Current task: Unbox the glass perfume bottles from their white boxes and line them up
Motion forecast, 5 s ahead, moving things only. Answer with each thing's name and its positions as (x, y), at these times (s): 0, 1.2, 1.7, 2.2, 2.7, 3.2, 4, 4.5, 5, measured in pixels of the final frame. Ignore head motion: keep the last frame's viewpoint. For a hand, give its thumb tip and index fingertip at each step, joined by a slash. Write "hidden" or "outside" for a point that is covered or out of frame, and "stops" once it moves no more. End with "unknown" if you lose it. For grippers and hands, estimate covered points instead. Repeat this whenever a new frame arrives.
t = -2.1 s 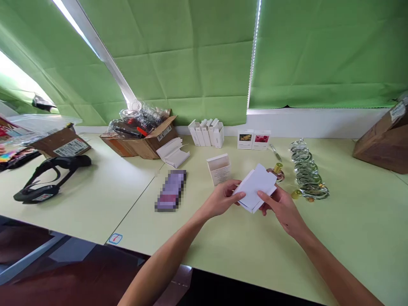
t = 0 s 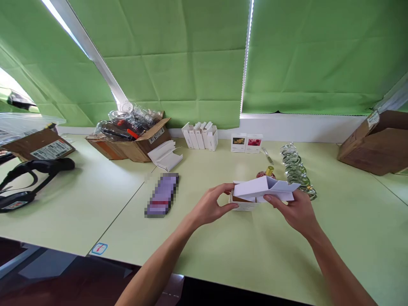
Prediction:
white folded cardboard insert: (265, 189) (258, 186) (254, 185) (249, 186) (244, 190) (244, 193) (246, 197) hidden hidden
left hand: (238, 206)/(237, 189) (238, 203)/(239, 194) (238, 203)/(236, 187) (238, 204)/(237, 189) (238, 203)/(237, 186) (240, 204)/(238, 188) (241, 205)/(241, 191) (240, 204)/(243, 197) (236, 201)/(243, 201)
right hand: (264, 195)/(263, 190) (256, 190)/(261, 190) (249, 187)/(258, 195) (252, 182)/(254, 181) (253, 188)/(251, 182) (250, 196)/(247, 189) (256, 203)/(254, 208) (253, 202)/(251, 207) (260, 207)/(251, 202)

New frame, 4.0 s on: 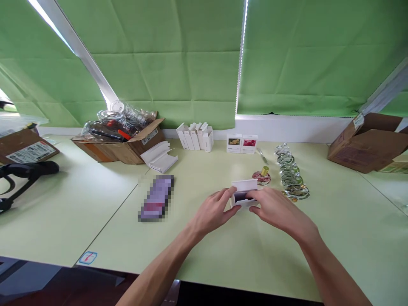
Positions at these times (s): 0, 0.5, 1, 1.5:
left hand: (238, 206)/(238, 191) (237, 205)/(240, 198) (233, 202)/(240, 201) (236, 197)/(238, 193)

